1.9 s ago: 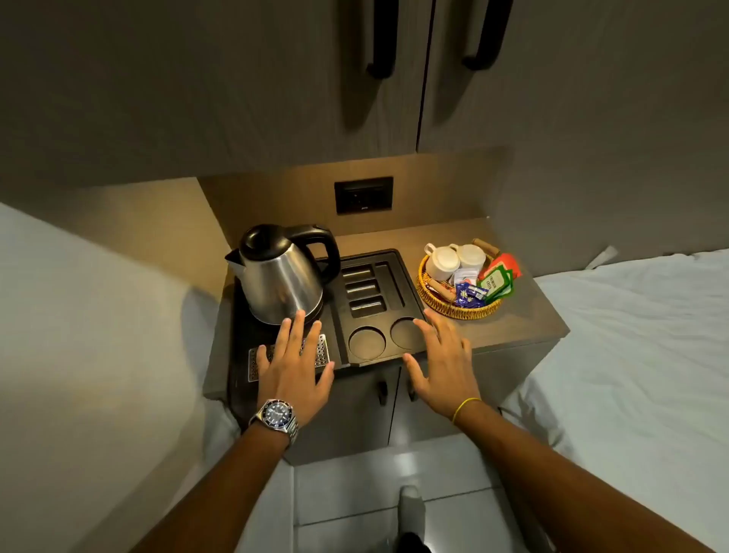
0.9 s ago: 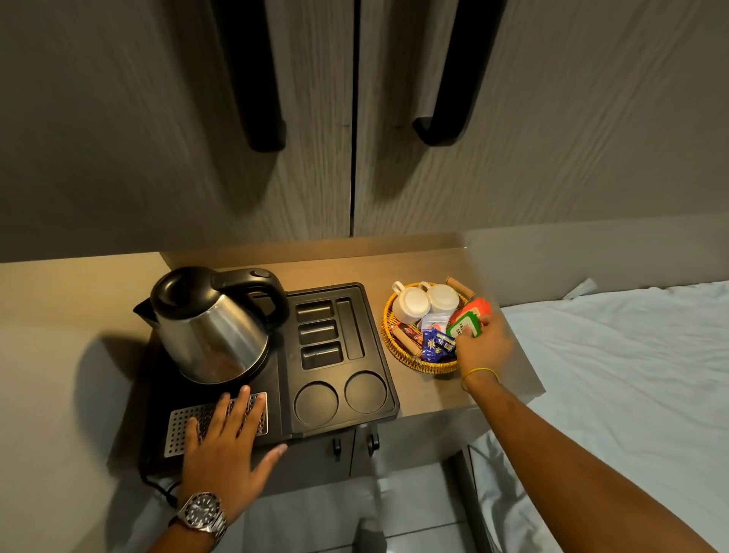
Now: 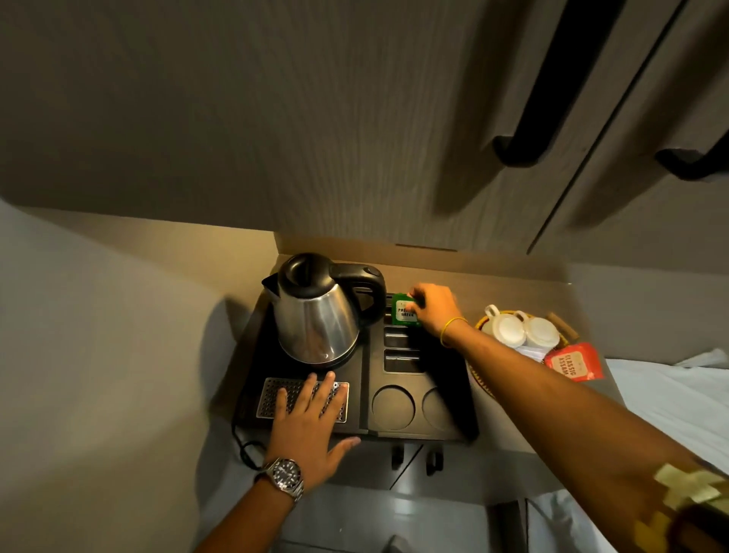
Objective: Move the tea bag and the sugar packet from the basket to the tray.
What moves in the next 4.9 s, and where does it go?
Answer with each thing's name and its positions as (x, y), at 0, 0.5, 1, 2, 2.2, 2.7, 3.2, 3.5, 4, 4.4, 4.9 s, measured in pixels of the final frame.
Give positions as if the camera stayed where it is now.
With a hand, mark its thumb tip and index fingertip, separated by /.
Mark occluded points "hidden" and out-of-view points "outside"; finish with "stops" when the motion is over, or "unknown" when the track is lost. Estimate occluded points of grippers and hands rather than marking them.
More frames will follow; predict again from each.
red Classic Assam tea bag packets: (574, 364) (574, 364) (533, 344) (448, 303) (408, 323) (394, 327) (402, 326) stops
white sugar packets: (532, 353) (532, 353) (532, 353) (532, 353) (532, 353) (532, 353) (532, 353) (532, 353) (524, 355) (511, 332) (403, 358)
right hand: (410, 307)/(411, 301) (401, 313)/(404, 299) (547, 327)/(556, 320) (450, 307)/(447, 293) (415, 321)/(411, 309) (397, 330)/(397, 318) (447, 309)/(451, 297) (548, 352)/(542, 349) (531, 355)/(534, 355) (523, 329)/(519, 325) (406, 361)/(408, 348)

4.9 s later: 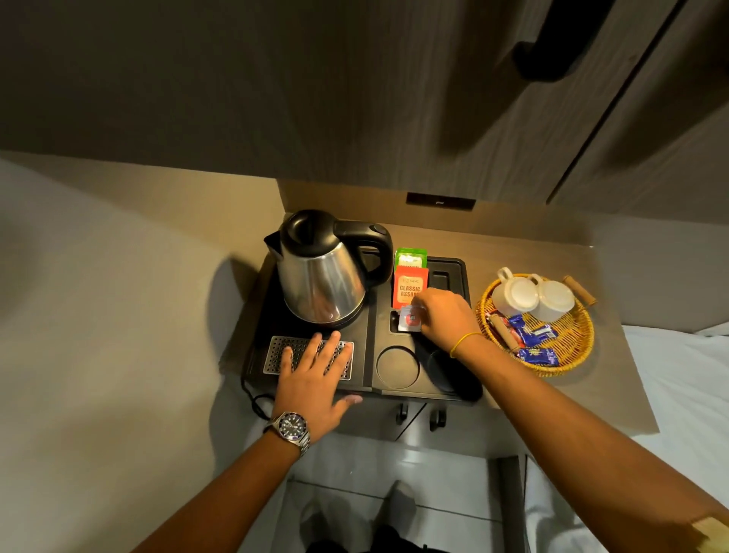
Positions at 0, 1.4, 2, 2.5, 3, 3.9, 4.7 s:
blue stick sachets: (533, 332) (522, 324) (570, 322) (469, 304) (436, 310) (442, 321) (442, 321)
right hand: (413, 322)/(415, 309) (523, 334)/(537, 331) (559, 327)/(577, 309) (467, 317)/(466, 304) (435, 317)/(449, 304) (509, 339)/(509, 333) (512, 338)/(502, 331)

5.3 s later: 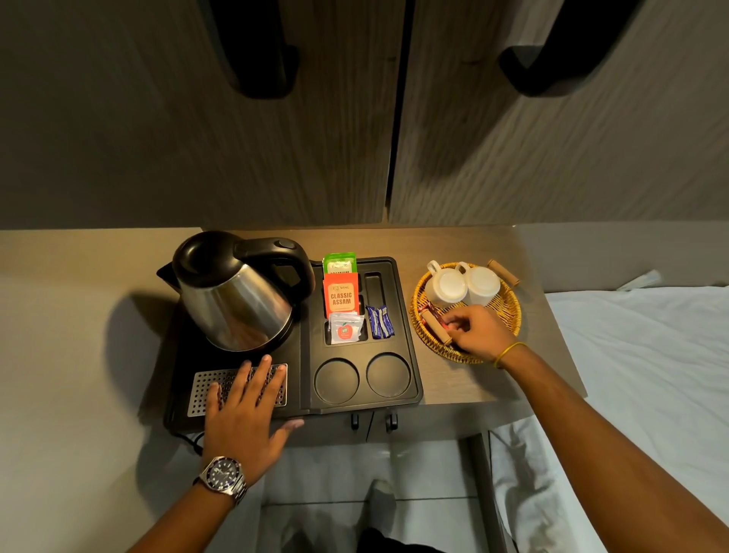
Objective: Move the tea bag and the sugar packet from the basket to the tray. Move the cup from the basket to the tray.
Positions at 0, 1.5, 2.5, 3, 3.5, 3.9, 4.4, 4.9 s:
red stick sachets: (445, 325) (373, 281) (375, 292) stops
white cup: (447, 286) (447, 286) (442, 288) (416, 287) (334, 367) (334, 376) stops
right hand: (450, 333)/(441, 329) (375, 298)/(379, 298) (433, 313)/(433, 277) (402, 307)/(407, 276) (323, 392)/(327, 354) (321, 405)/(325, 362) (308, 403)/(320, 357) (448, 294)/(459, 264)

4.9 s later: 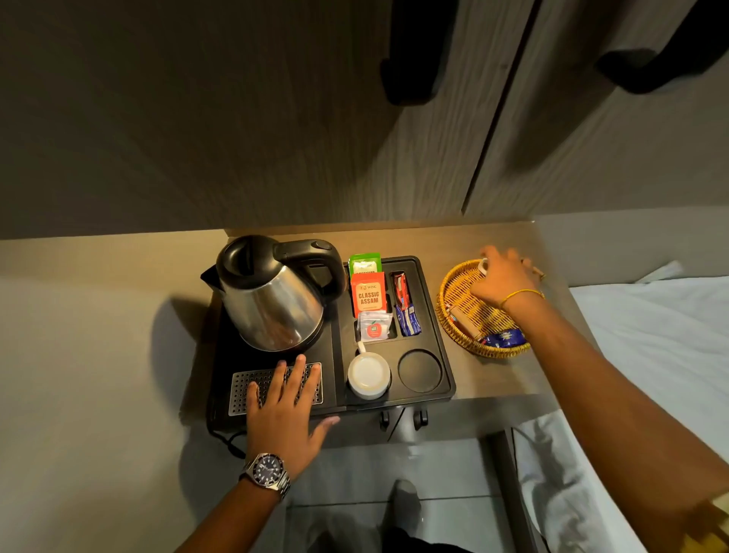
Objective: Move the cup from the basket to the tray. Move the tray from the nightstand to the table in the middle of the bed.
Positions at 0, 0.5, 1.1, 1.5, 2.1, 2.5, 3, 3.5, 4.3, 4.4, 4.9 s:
green tea bag packets: (366, 263) (366, 263) (366, 263) (366, 263) (366, 263) (366, 263) (363, 265) (360, 280) (365, 263) (371, 245) (422, 308)
red Classic Assam tea bag packets: (369, 293) (369, 293) (369, 293) (369, 293) (369, 293) (369, 293) (367, 294) (366, 310) (375, 300) (381, 289) (433, 366)
white sugar packets: (375, 327) (375, 327) (375, 327) (375, 327) (375, 327) (375, 327) (374, 327) (375, 345) (387, 344) (395, 340) (451, 436)
blue stick sachets: (408, 320) (408, 320) (408, 320) (408, 320) (408, 320) (408, 320) (407, 320) (410, 336) (429, 332) (442, 325) (512, 421)
red stick sachets: (401, 290) (401, 290) (401, 290) (401, 290) (401, 290) (401, 290) (400, 291) (400, 305) (415, 294) (427, 281) (488, 355)
white cup: (369, 375) (369, 375) (369, 375) (369, 375) (369, 375) (369, 375) (370, 375) (373, 398) (389, 411) (399, 417) outside
white cup: (501, 277) (501, 282) (443, 327) (419, 367) (420, 367) (422, 367) (421, 367) (427, 386) (458, 392) (479, 397) (571, 535)
black serving tray: (330, 340) (330, 340) (330, 340) (330, 340) (330, 340) (329, 339) (329, 339) (328, 361) (330, 368) (332, 367) (378, 482)
steel electric kettle: (269, 294) (269, 294) (269, 294) (269, 294) (269, 294) (269, 294) (268, 293) (259, 319) (240, 315) (225, 311) (237, 433)
left hand: (336, 418)/(314, 369) (336, 417)/(313, 369) (336, 420)/(313, 370) (336, 421)/(314, 370) (329, 414)/(311, 373) (231, 374)/(207, 378) (226, 363)/(217, 402) (231, 385)/(230, 429) (194, 410)/(203, 461) (171, 418)/(195, 463) (153, 533)/outside
right hand: (476, 289)/(485, 260) (495, 299)/(482, 272) (431, 350)/(431, 312) (407, 386)/(410, 349) (405, 377)/(421, 344) (426, 362)/(450, 352) (419, 342)/(421, 364) (422, 356)/(422, 379) (451, 378)/(433, 376) (472, 385)/(446, 372) outside/(534, 519)

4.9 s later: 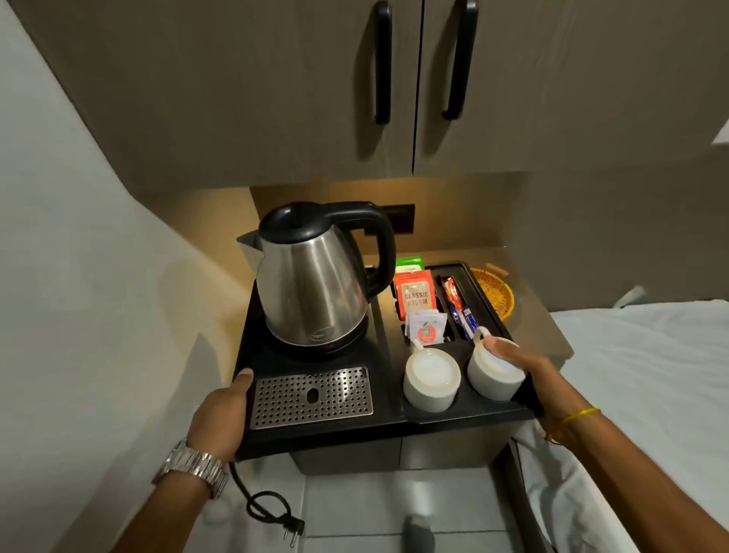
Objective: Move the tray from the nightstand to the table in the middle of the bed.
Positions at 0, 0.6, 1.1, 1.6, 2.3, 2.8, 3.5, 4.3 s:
green tea bag packets: (409, 265) (672, 328) outside hidden hidden hidden outside outside
red Classic Assam tea bag packets: (416, 294) (666, 371) outside hidden hidden hidden outside outside
white sugar packets: (426, 328) (666, 426) outside hidden hidden hidden outside outside
blue stick sachets: (465, 322) outside hidden hidden hidden hidden outside outside
red stick sachets: (452, 293) (728, 396) hidden hidden hidden hidden outside outside
white cup: (432, 379) (657, 504) outside hidden hidden hidden outside outside
white cup: (497, 368) outside hidden hidden hidden hidden outside outside
black serving tray: (380, 343) (584, 411) outside hidden hidden hidden outside outside
steel electric kettle: (311, 277) (534, 301) outside hidden hidden hidden outside outside
left hand: (250, 367)/(261, 408) (431, 362)/(416, 412) outside outside outside outside outside outside
right hand: (491, 351)/(475, 362) outside unknown

